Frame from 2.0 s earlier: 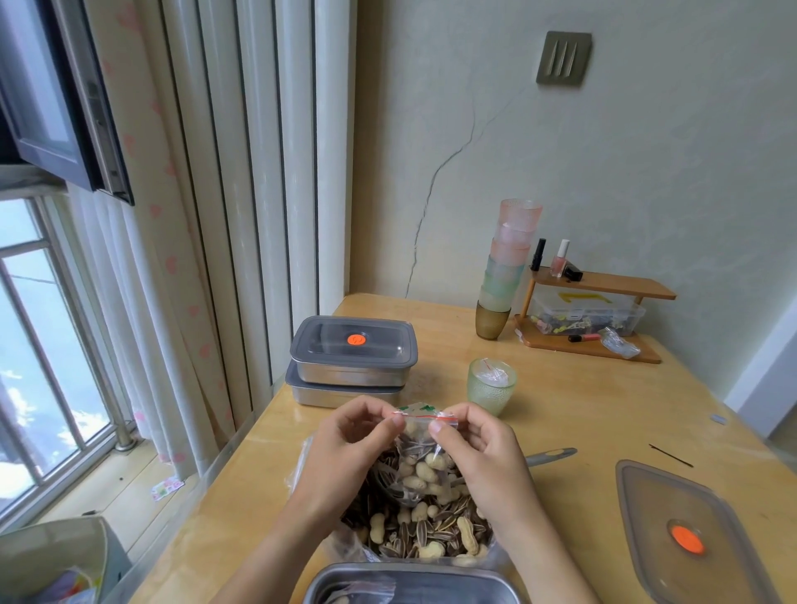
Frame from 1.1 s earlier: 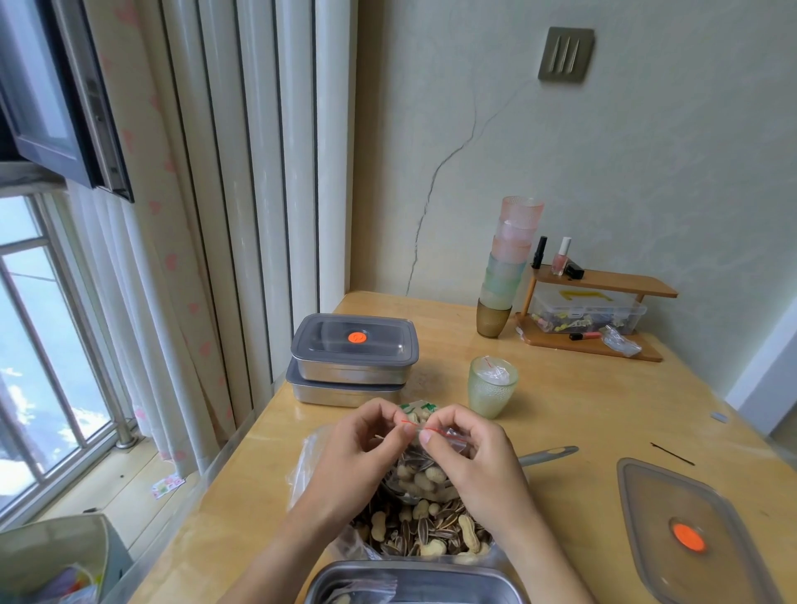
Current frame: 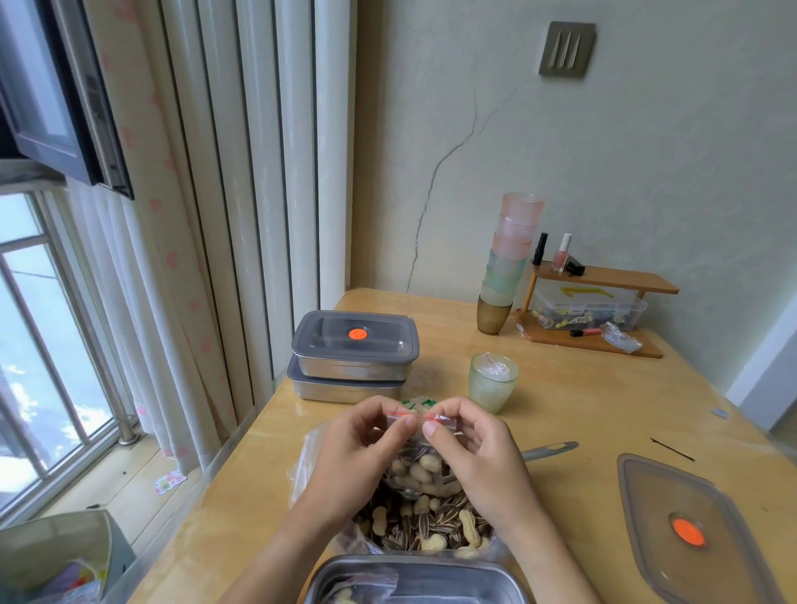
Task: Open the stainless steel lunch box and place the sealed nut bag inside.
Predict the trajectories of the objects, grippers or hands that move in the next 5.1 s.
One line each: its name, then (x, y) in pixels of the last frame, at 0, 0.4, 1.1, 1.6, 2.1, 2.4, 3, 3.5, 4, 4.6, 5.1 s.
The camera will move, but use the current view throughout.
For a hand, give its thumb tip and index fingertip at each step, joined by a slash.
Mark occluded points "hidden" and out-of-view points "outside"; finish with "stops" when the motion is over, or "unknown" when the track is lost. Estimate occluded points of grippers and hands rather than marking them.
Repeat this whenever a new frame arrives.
small clear zip bag of nuts: (420, 461) (421, 460) (419, 460) (417, 460) (423, 456) (435, 454) (414, 442) (423, 535) (398, 603) outside outside
left hand: (413, 413)/(415, 421) (421, 418)/(421, 424) (420, 419)/(416, 424) (415, 426)/(417, 423) (412, 421)/(416, 408) (428, 448)/(425, 418) (415, 442)/(419, 402) (405, 508)/(402, 522) (360, 563)/(395, 558) (326, 448)/(341, 451) (337, 464)/(347, 458)
right hand: (424, 425)/(424, 426) (431, 420)/(424, 422) (428, 425)/(429, 428) (426, 424)/(429, 427) (433, 418)/(435, 419) (450, 415)/(453, 407) (417, 460)/(418, 412) (418, 561)/(429, 530) outside (486, 414)/(478, 428) (507, 369)/(491, 383)

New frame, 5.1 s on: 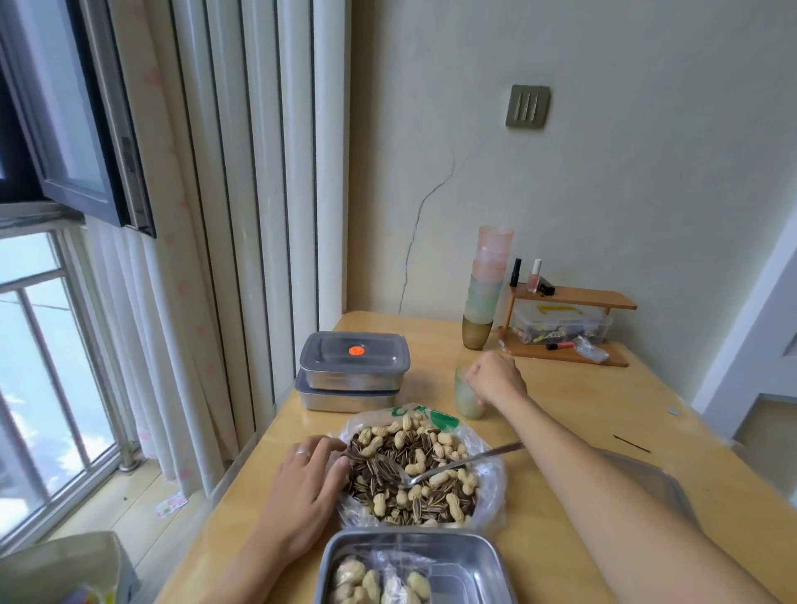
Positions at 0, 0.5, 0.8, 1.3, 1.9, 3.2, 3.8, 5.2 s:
small clear zip bag of nuts: hidden hidden (475, 373) (421, 396) (414, 422) (415, 433) (411, 441) (397, 440)
left hand: (343, 457)/(351, 455) (340, 455)/(350, 456) (340, 456)/(348, 455) (371, 395)/(381, 388) (400, 423)/(393, 409) (416, 431)/(406, 424) (410, 432)/(392, 436) (412, 456)/(407, 423)
right hand: (486, 378)/(473, 391) (478, 379)/(479, 393) (496, 375)/(483, 385) (445, 384)/(437, 390) (443, 404)/(441, 402) (417, 436)/(425, 425) (413, 445)/(415, 433) (404, 455)/(388, 424)

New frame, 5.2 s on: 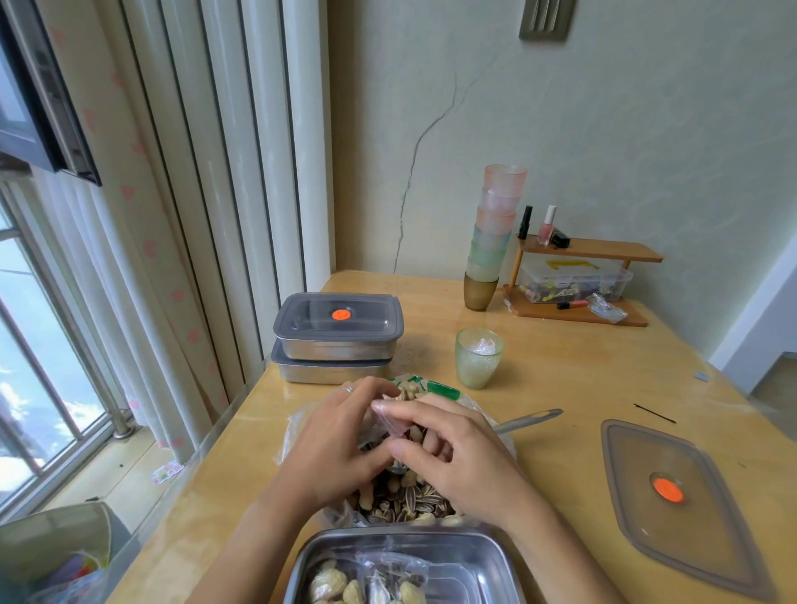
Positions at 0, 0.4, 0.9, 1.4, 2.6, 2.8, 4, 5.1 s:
small clear zip bag of nuts: (386, 422) (375, 417) (346, 411) (338, 397) (351, 434) (359, 428) (378, 439) (378, 439)
long-handled metal spoon: (508, 426) (508, 426) (461, 433) (451, 433) (484, 425) (507, 402) (457, 367) (453, 371)
left hand: (404, 439)/(399, 400) (401, 428)/(385, 405) (367, 412)/(348, 392) (366, 399)/(359, 405) (377, 440)/(360, 406) (381, 444)/(360, 406) (414, 423)/(384, 417) (411, 422)/(398, 399)
right hand: (394, 440)/(374, 404) (407, 423)/(393, 397) (539, 394)/(534, 397) (502, 388)/(484, 399) (538, 379)/(516, 396) (566, 352)/(542, 375) (494, 310)/(479, 329) (499, 321)/(473, 333)

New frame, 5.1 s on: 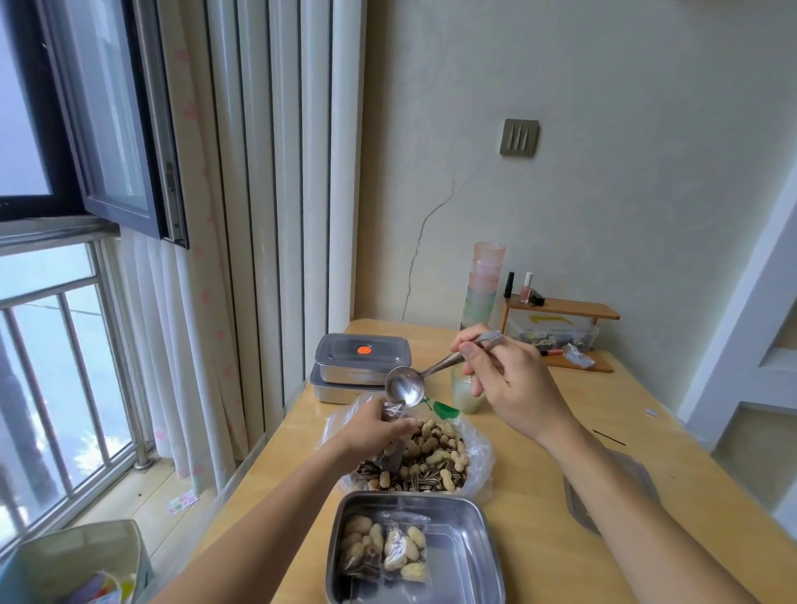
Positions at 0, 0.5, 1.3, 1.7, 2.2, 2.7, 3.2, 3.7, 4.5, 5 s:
small clear zip bag of nuts: (392, 436) (392, 435) (400, 428) (402, 430) (377, 408) (381, 421) (393, 427) (392, 426) (405, 423) (394, 421)
long-handled metal spoon: (442, 365) (467, 380) (471, 387) (467, 384) (473, 409) (463, 424) (460, 419) (465, 417) (451, 377) (460, 373)
left hand: (417, 423)/(407, 408) (412, 426)/(406, 417) (397, 421)/(397, 406) (413, 438)/(413, 424) (399, 406)/(390, 404) (402, 432)/(389, 417) (413, 446)/(396, 422) (409, 446)/(396, 423) (427, 434)/(407, 415) (419, 426)/(394, 418)
right hand: (468, 342)/(455, 351) (497, 333)/(491, 356) (503, 335)/(494, 357) (507, 336)/(492, 354) (519, 354)/(507, 382) (503, 380)/(492, 408) (478, 384)/(475, 401) (499, 385)/(490, 397) (464, 355)/(461, 366) (491, 344)/(484, 358)

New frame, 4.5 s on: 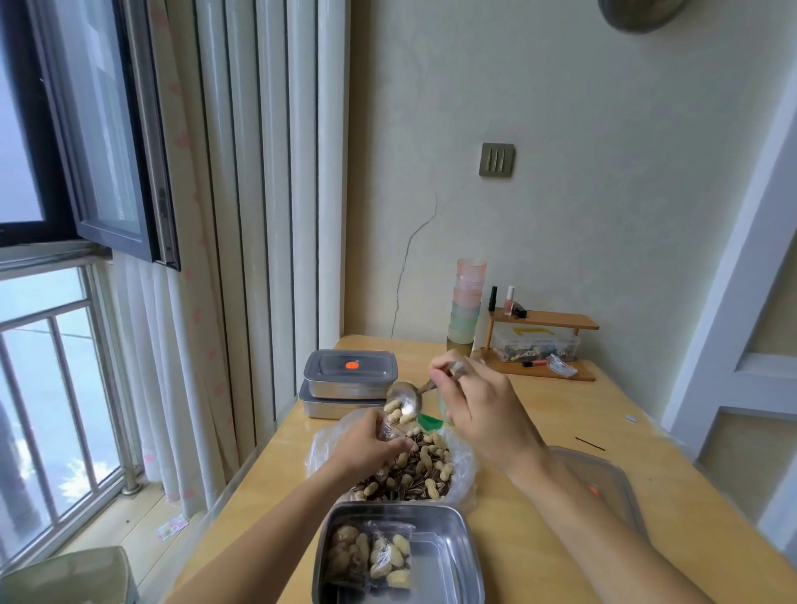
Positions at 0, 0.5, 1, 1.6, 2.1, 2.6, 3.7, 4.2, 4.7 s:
small clear zip bag of nuts: (391, 435) (380, 433) (362, 416) (364, 423) (375, 432) (384, 431) (376, 421) (388, 423) (387, 444)
long-handled metal spoon: (427, 386) (437, 383) (442, 441) (442, 434) (451, 416) (421, 393) (437, 452) (477, 438) (477, 438)
left hand: (412, 444)/(393, 427) (404, 437)/(381, 429) (381, 416)/(363, 415) (384, 423)/(365, 422) (393, 443)/(377, 429) (403, 440)/(384, 428) (397, 421)/(376, 420) (410, 435)/(388, 400) (394, 430)/(390, 416)
right hand: (439, 366)/(437, 376) (466, 355)/(460, 369) (487, 398)/(474, 421) (472, 397)/(467, 415) (485, 387)/(476, 400) (436, 382)/(432, 387) (439, 426)/(446, 463) (400, 422)/(405, 427) (403, 423)/(404, 431)

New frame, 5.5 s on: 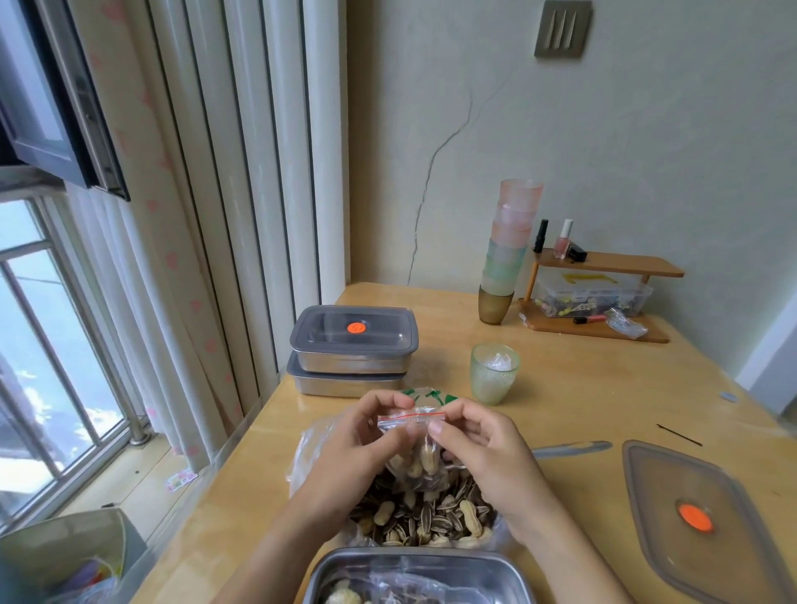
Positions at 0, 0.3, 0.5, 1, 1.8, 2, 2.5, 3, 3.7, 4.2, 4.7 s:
left hand: (422, 422)/(415, 410) (413, 419)/(407, 431) (416, 419)/(410, 432) (410, 426)/(408, 436) (419, 424)/(417, 436) (418, 423)/(418, 433) (418, 430)/(418, 440) (412, 418)/(411, 429) (416, 424)/(412, 433) stops
right hand: (429, 426)/(427, 431) (429, 424)/(428, 427) (430, 424)/(428, 429) (424, 425)/(422, 430) (432, 425)/(433, 433) (429, 428)/(436, 436) (427, 428)/(434, 439) (448, 416)/(451, 426) (428, 429)/(429, 433) (430, 435)/(430, 434) (428, 438)/(429, 438)

